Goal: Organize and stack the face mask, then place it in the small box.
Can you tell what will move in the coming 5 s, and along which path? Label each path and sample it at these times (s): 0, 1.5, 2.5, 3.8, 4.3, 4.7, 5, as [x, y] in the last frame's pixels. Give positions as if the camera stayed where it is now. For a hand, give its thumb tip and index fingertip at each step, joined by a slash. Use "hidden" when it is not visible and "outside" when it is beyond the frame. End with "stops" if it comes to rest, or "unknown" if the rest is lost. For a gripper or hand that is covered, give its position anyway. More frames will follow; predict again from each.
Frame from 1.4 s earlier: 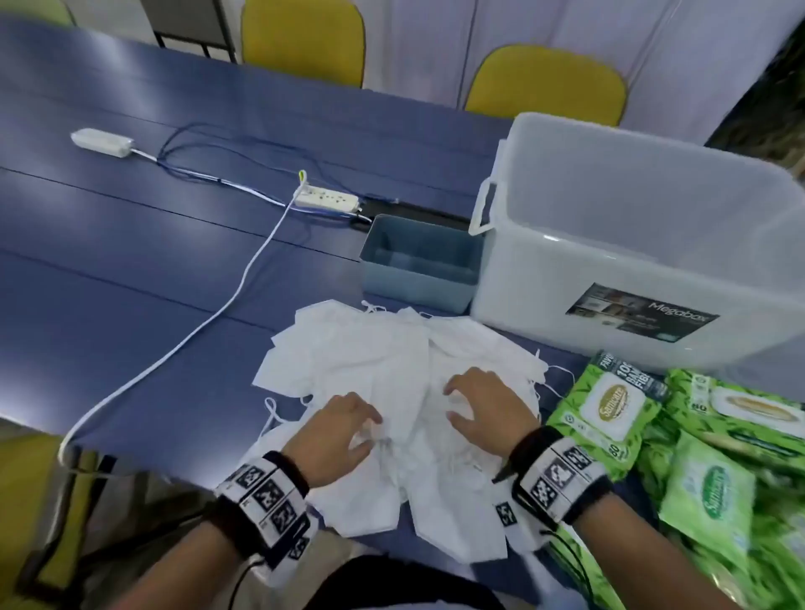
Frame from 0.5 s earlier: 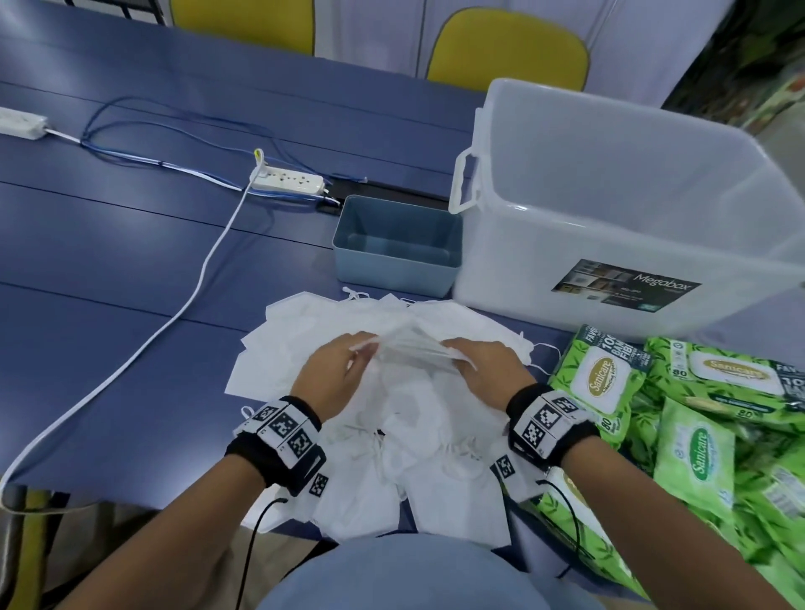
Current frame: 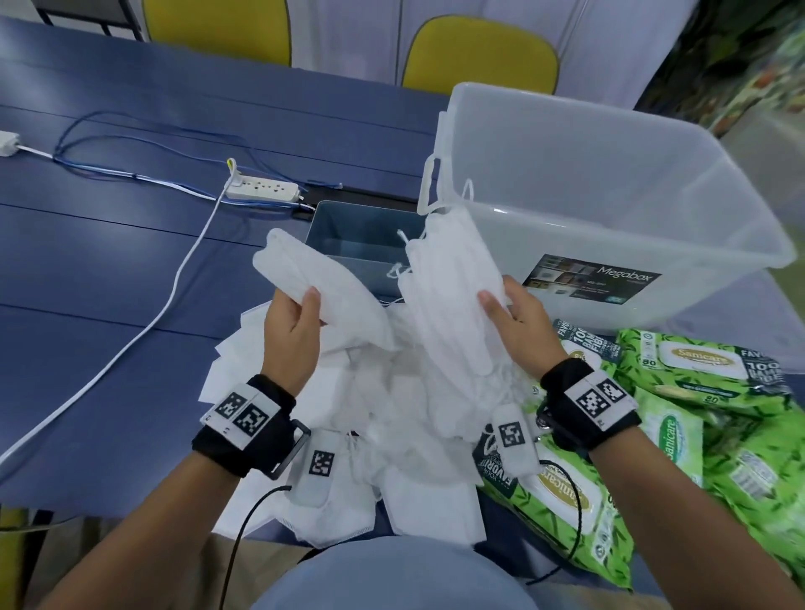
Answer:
stack of long white face masks: [324, 292] [384, 325] [325, 309] [395, 291] [393, 288] [376, 303] [393, 291]
bunch of long white face masks: [453, 292] [447, 287] [432, 250] [418, 265] [464, 255] [569, 176] [442, 297]
left hand: [311, 288]/[319, 280] [392, 295]/[393, 286] [316, 265]/[330, 251] [393, 283]/[396, 276] [383, 287]/[381, 274] [369, 294]/[339, 218] [375, 267]/[389, 277]
right hand: [480, 293]/[472, 286] [470, 281]/[465, 272] [466, 241]/[462, 229] [412, 272]/[417, 265] [441, 267]/[435, 253] [529, 211]/[545, 187] [431, 291]/[428, 268]

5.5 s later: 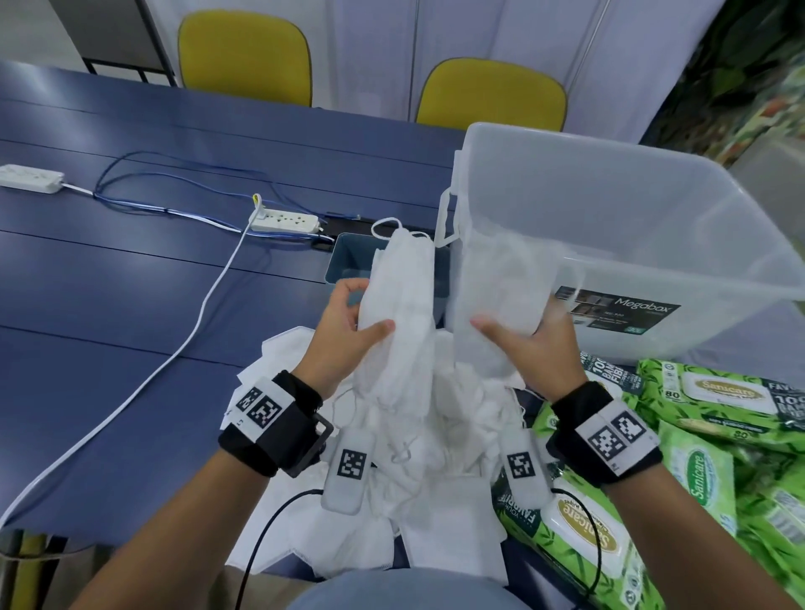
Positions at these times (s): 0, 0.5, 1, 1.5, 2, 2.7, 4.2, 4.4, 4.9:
stack of long white face masks: [399, 317] [401, 345] [413, 308] [421, 312] [401, 301] [328, 327] [355, 336] [335, 335] [297, 344]
bunch of long white face masks: [506, 292] [473, 291] [490, 303] hidden hidden hidden hidden hidden hidden
pile of loose white face masks: [409, 459] [409, 459] [409, 459] [409, 459] [409, 459] [409, 459] [409, 459] [409, 459] [377, 455]
left hand: [391, 322]/[379, 286] [413, 301]/[427, 312] [398, 305]/[411, 292] [401, 309]/[415, 290] [402, 327]/[363, 256] [330, 327]/[341, 305] [374, 340]/[327, 266] [349, 343]/[325, 289] [310, 341]/[285, 292]
right hand: [475, 320]/[490, 287] [487, 289]/[474, 277] [496, 298]/[492, 284] [411, 328]/[443, 273] [409, 346]/[433, 284] [386, 437]/[425, 389] [433, 371]/[420, 345] [441, 483]/[443, 424] [428, 487]/[430, 442]

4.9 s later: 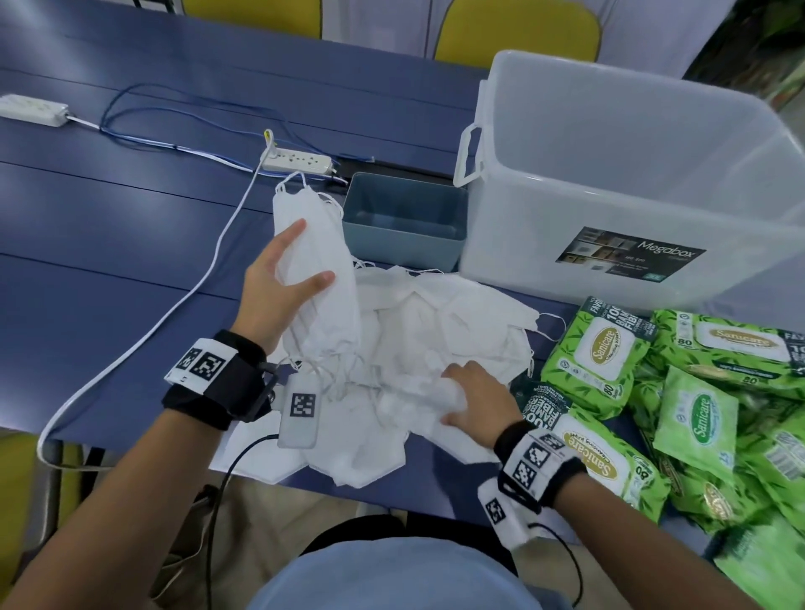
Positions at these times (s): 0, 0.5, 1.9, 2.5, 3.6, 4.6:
stack of long white face masks: [317, 274] [290, 289] [354, 290] [350, 300] [418, 293] [274, 279]
pile of loose white face masks: [402, 365] [389, 361] [421, 362] [421, 362] [421, 362] [405, 349]
left hand: [330, 271]/[305, 221] [307, 293]/[283, 239] [364, 291]/[364, 260] [358, 300]/[358, 270] [422, 251]/[440, 263] [282, 287]/[281, 243]
right hand: [440, 418]/[443, 378] [459, 351]/[468, 312] [447, 333]/[434, 329] [515, 308]/[498, 291] [473, 275]/[470, 254] [360, 443]/[327, 371]

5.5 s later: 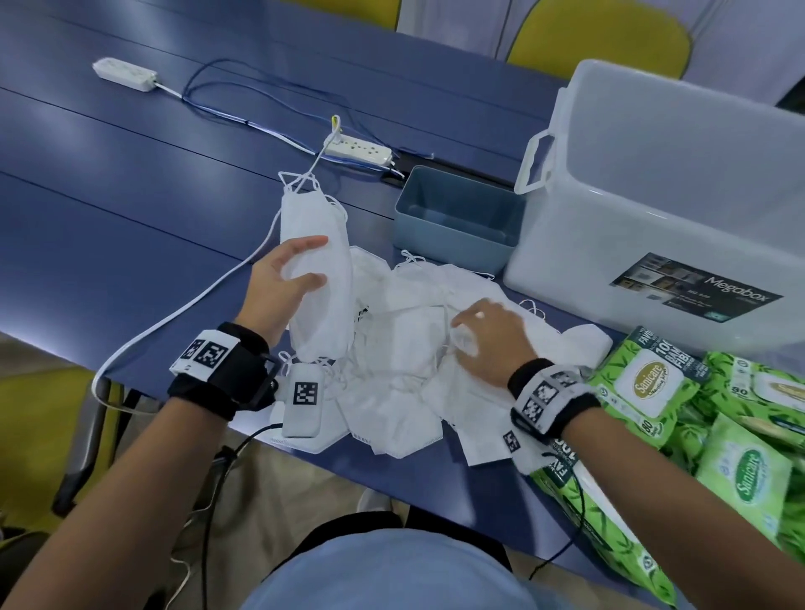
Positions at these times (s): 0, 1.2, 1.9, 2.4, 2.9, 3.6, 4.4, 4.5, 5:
stack of long white face masks: [317, 274] [302, 265] [282, 267] [257, 288] [233, 301] [291, 305] [292, 285] [301, 290] [321, 299]
pile of loose white face masks: [428, 358] [439, 355] [438, 342] [446, 341] [443, 342] [433, 350] [425, 353] [426, 349] [431, 364]
left hand: [324, 278]/[329, 239] [309, 270]/[314, 233] [288, 273]/[292, 235] [265, 293]/[268, 254] [240, 306]/[239, 266] [296, 307]/[300, 270] [299, 294]/[304, 256] [308, 297]/[313, 260] [326, 308]/[333, 273]
right hand: [454, 344]/[452, 322] [547, 326]/[551, 301] [400, 434]/[362, 360] [359, 379]/[361, 349] [422, 333]/[428, 336] [425, 314]/[419, 292] [449, 307]/[446, 290] [432, 298]/[433, 270] [418, 308]/[427, 273]

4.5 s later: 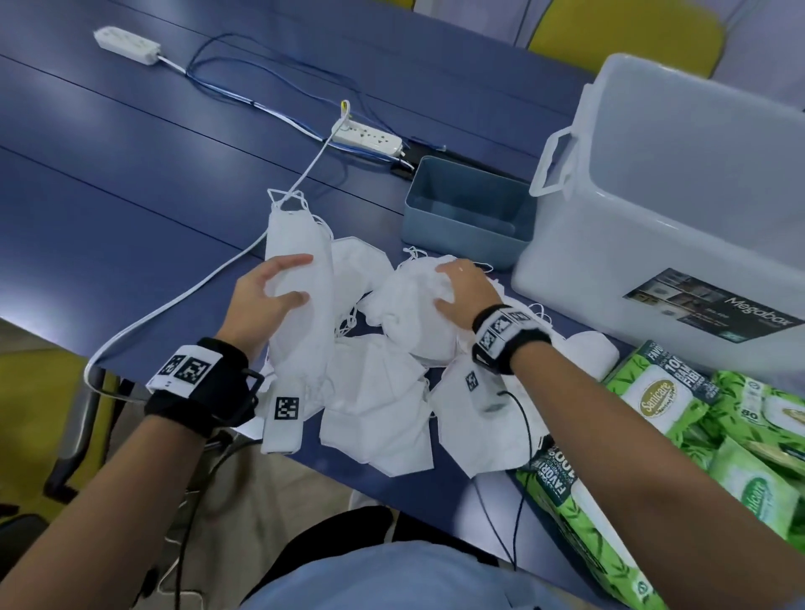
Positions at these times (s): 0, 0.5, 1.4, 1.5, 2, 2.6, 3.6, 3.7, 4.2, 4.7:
stack of long white face masks: [301, 289] [321, 299] [347, 299] [350, 302] [381, 305] [437, 331] [357, 294] [353, 292] [359, 268] [351, 272]
pile of loose white face masks: [428, 352] [432, 368] [476, 352] stops
white folded KN95 mask: hidden hidden hidden hidden hidden hidden [515, 336] [539, 315] [471, 258] [400, 329]
left hand: [307, 296]/[314, 259] [326, 309]/[335, 273] [349, 303]/[363, 268] [353, 305]/[367, 269] [385, 305]/[399, 273] [447, 307]/[441, 307] [369, 271]/[358, 235] [365, 270]/[352, 232] [371, 250]/[360, 208] [364, 256]/[354, 213]
right hand: [436, 300]/[439, 270] [421, 309]/[432, 272] [542, 373]/[526, 371] [551, 371]/[533, 371] [606, 296]/[627, 260] [410, 402]/[400, 411] [522, 341]/[535, 324] [550, 316]/[564, 304] [485, 265]/[498, 264] [404, 323]/[402, 311]

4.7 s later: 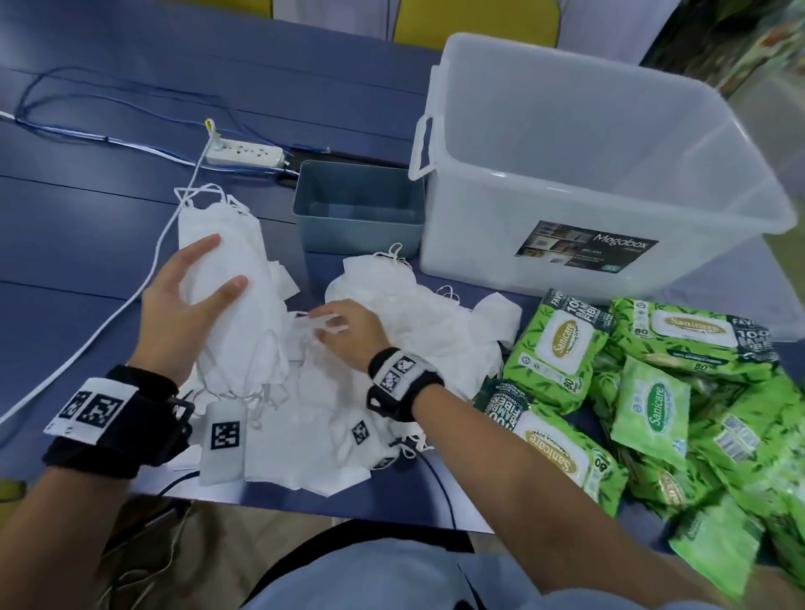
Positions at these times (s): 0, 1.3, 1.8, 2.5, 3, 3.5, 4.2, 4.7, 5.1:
stack of long white face masks: [233, 296] [259, 307] [240, 318] [231, 326] [218, 345] [251, 339] [261, 340] [222, 322] [211, 313]
long white face mask: hidden [295, 303] [295, 303] [295, 303] [269, 286] [306, 266] hidden hidden hidden
white folded KN95 mask: hidden [477, 273] [494, 276] [469, 306] stops
white folded KN95 mask: hidden hidden hidden hidden hidden hidden hidden [300, 419] [380, 325]
left hand: [242, 275]/[220, 235] [269, 286]/[252, 251] [248, 295]/[229, 260] [238, 308]/[216, 272] [217, 323]/[192, 291] [257, 311]/[240, 280] [261, 321]/[191, 278] [210, 309]/[153, 263] [194, 299]/[143, 259]
right hand: [316, 332]/[312, 320] [485, 265]/[485, 277] [514, 280]/[518, 265] [413, 293]/[407, 261] [326, 310]/[328, 279] [346, 266]/[353, 242] [338, 370]/[351, 323] [309, 449]/[288, 389] [381, 325]/[405, 300]

